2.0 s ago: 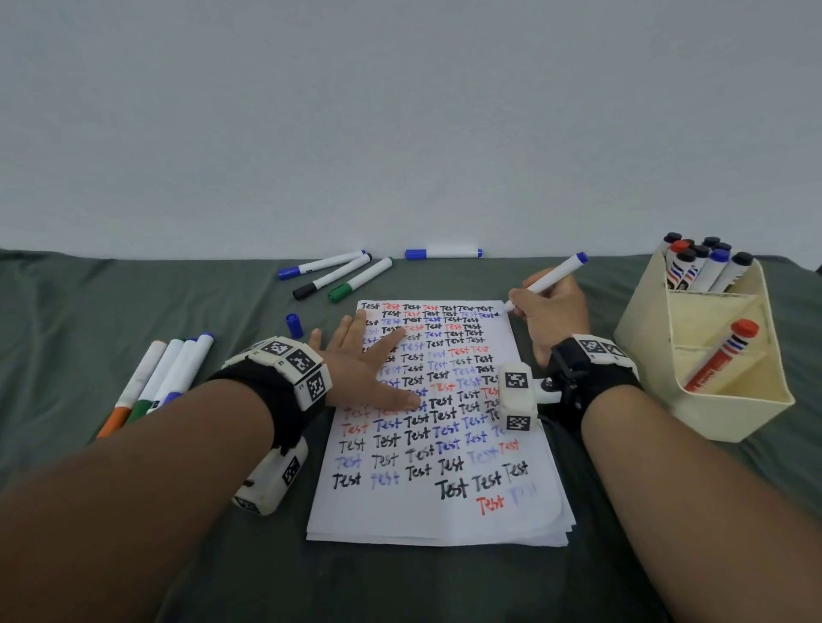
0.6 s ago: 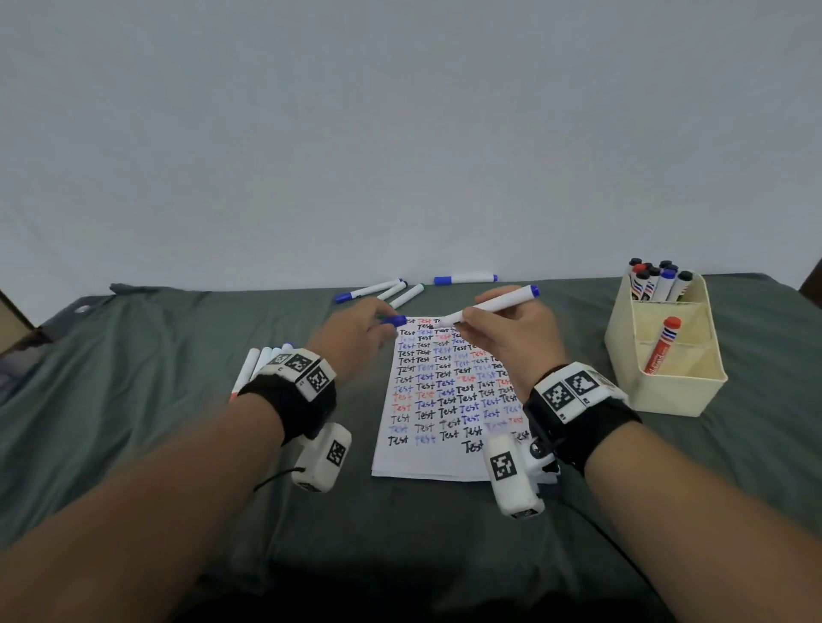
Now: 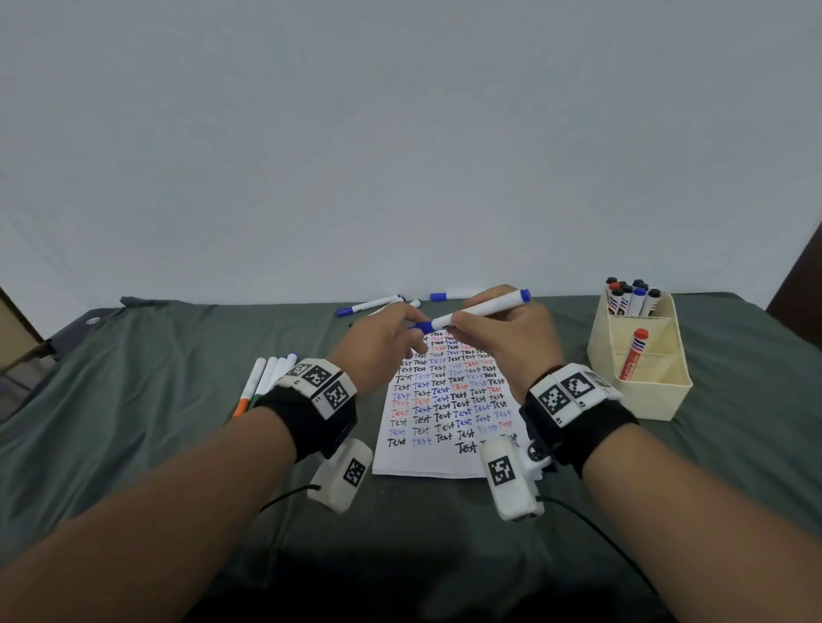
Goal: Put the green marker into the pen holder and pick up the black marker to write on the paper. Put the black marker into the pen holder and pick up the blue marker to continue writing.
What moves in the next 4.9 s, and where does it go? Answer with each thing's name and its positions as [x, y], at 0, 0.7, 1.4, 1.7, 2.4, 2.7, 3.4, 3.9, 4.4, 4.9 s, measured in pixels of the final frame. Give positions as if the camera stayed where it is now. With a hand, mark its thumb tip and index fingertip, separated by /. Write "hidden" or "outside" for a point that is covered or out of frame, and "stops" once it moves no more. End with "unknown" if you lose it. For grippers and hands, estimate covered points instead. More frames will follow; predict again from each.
white marker with blue end: [478, 310] [555, 267] [670, 252] [664, 260] [652, 278] stops
blue marker cap: [424, 328] [512, 301] hidden hidden hidden hidden hidden hidden hidden hidden
white marker with blue end: [455, 295] [455, 295] [455, 295] [455, 295] [455, 295] [455, 295] [466, 301] [473, 313] [464, 322] [466, 314]
blue marker cap: [438, 297] [438, 297] [438, 297] [438, 297] [438, 297] [438, 297] [446, 304] [455, 307] [410, 323] [366, 338]
left hand: [418, 331]/[428, 329] [466, 364]/[454, 335] [472, 403]/[443, 360] [474, 406]/[442, 361] [471, 396]/[444, 364] [461, 326]/[437, 312] [440, 306]/[439, 300] [459, 311]/[459, 310] [458, 324]/[455, 322] [364, 345]/[368, 345]
right hand: [459, 317]/[468, 310] [533, 273]/[541, 270] [669, 254]/[665, 243] [608, 243]/[609, 236] [475, 348]/[495, 318] [469, 353]/[495, 325] [471, 338]/[497, 315] [486, 317]/[490, 320] [470, 327]/[474, 332] [476, 319]/[481, 324]

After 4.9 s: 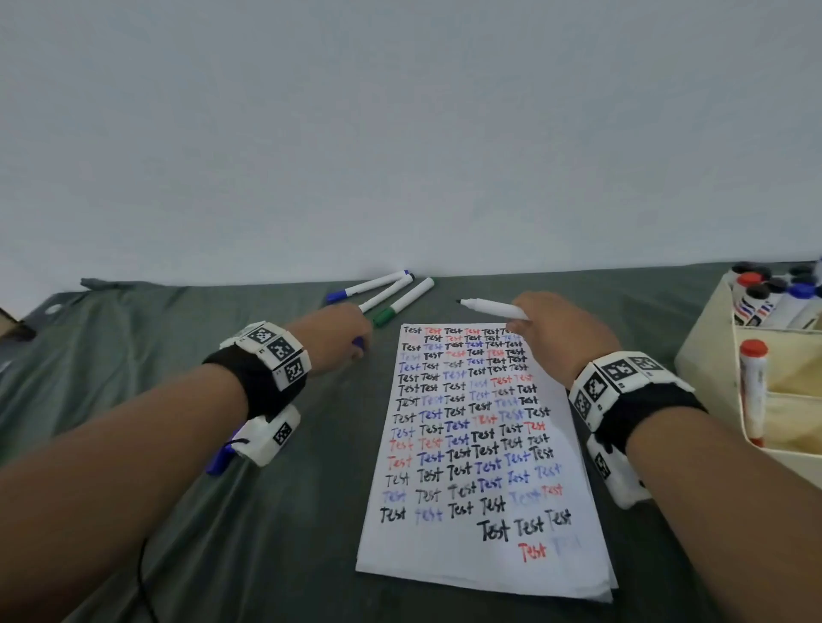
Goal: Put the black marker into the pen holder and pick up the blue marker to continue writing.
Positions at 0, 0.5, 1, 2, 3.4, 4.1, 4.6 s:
white marker with blue end: [496, 308] [508, 284] [546, 278] [576, 310] [588, 308] [592, 308] [582, 309]
left hand: [358, 348]/[363, 347] [443, 399]/[439, 328] [464, 427]/[438, 341] stops
right hand: [509, 316]/[516, 322] [519, 307]/[499, 274] [528, 278]/[522, 285] [536, 323]/[550, 318] [548, 325]/[562, 321] [553, 324]/[566, 320] [543, 320]/[556, 320]

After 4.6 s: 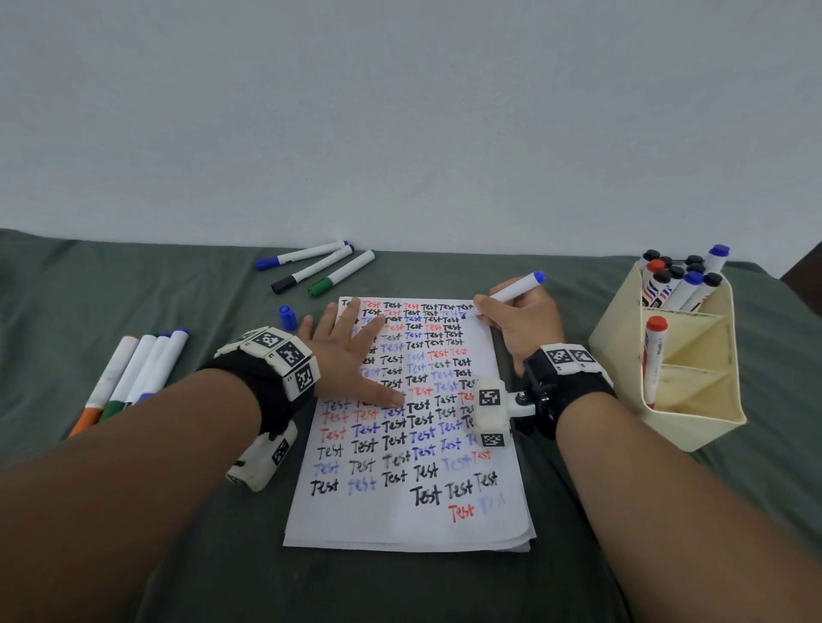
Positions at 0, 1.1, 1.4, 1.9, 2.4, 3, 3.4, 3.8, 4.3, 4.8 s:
white marker with blue end: [515, 289] [519, 289] [522, 289] [527, 285] [474, 325] [444, 331] [443, 328] [443, 332] [419, 335] [130, 325]
blue marker cap: [288, 317] [288, 317] [288, 317] [288, 317] [288, 317] [321, 316] [345, 315] [397, 330] [368, 326] hidden
left hand: [404, 402]/[380, 316] [404, 401]/[379, 315] [404, 401]/[380, 316] [404, 400]/[379, 316] [403, 402]/[379, 315] [335, 320]/[332, 293] [338, 310]/[337, 314] [382, 321]/[389, 326] [389, 334]/[397, 325] [96, 340]/[93, 352]
right hand: [480, 297]/[491, 297] [484, 299]/[496, 299] [486, 301]/[499, 300] [489, 300]/[502, 300] [438, 331]/[450, 323] [442, 336]/[434, 323] [439, 332]/[433, 320] [439, 336]/[432, 326] [413, 341]/[422, 321] [390, 361]/[402, 339]

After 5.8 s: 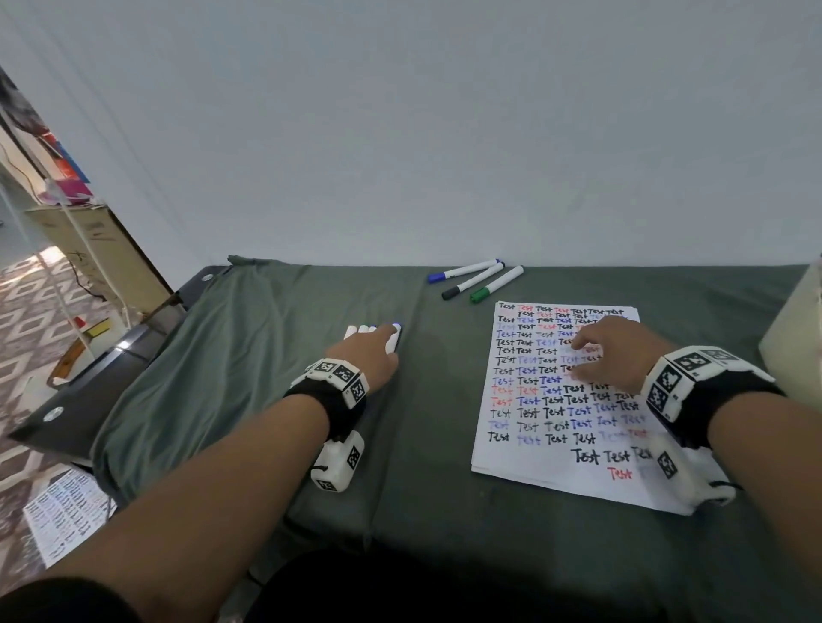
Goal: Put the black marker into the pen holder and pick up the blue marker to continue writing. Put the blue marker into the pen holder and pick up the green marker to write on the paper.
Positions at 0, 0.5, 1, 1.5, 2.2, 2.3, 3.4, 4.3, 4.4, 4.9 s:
blue marker with printed label: [464, 270] [464, 270] [469, 268] [471, 256] [574, 324] [570, 321] [590, 300] [678, 286] [672, 283] [687, 289]
left hand: [387, 346]/[397, 332] [427, 312]/[418, 293] [446, 276]/[441, 275] [441, 269]/[437, 269] [557, 321]/[547, 322] [553, 323]/[548, 318] [551, 358]/[533, 313] [576, 394]/[556, 329] stops
right hand: [570, 371]/[573, 348] [572, 371]/[581, 331] [571, 368]/[580, 329] [580, 344]/[594, 299] [597, 326]/[583, 320] [594, 326]/[582, 324] [608, 315]/[605, 310] [641, 279]/[659, 283] [629, 290]/[656, 282] [635, 299]/[654, 296]

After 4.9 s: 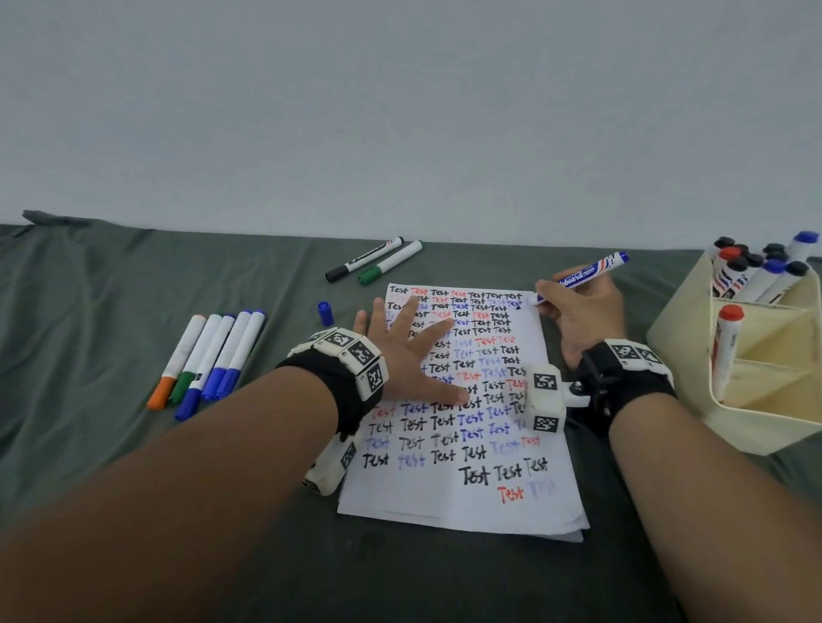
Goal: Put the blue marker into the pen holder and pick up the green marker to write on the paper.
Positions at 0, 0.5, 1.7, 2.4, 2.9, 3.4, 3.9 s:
blue marker with printed label: [586, 274] [573, 276] [580, 276] [584, 275] [594, 277] [553, 312] [557, 333]
right hand: [535, 284]/[553, 281] [531, 283]/[544, 284] [538, 285]/[550, 285] [543, 289]/[554, 286] [550, 279]/[563, 278] [512, 314]/[522, 307] [515, 338]/[532, 326]

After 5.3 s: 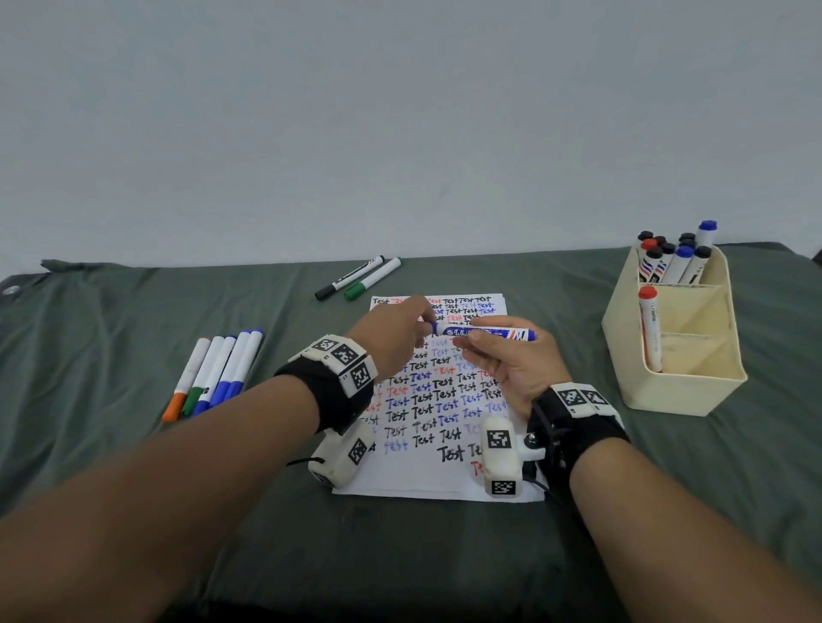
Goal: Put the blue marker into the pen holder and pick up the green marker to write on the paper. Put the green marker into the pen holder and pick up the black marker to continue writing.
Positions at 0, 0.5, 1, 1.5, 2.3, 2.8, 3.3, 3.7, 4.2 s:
blue marker with printed label: [485, 333] [482, 330] [496, 300] [721, 207] [660, 299] stops
blue marker cap: [430, 329] [432, 327] [452, 332] [671, 266] hidden hidden hidden hidden hidden
white marker with green cap: [372, 277] [372, 277] [372, 277] [372, 277] [372, 277] [372, 277] [372, 277] [375, 275] [406, 292]
left hand: [422, 320]/[429, 326] [443, 390]/[407, 326] [445, 392]/[415, 328] [447, 393]/[420, 327] [447, 393]/[419, 328] [440, 392]/[409, 327] [383, 315]/[359, 294] [369, 300]/[354, 285] [371, 292]/[382, 295]
right hand: [470, 336]/[473, 323] [473, 333]/[478, 324] [497, 293]/[535, 248] [716, 197]/[765, 109] [520, 246]/[522, 207] [438, 350]/[457, 309] [433, 360]/[457, 314] [433, 358]/[456, 312] [445, 326]/[451, 267]

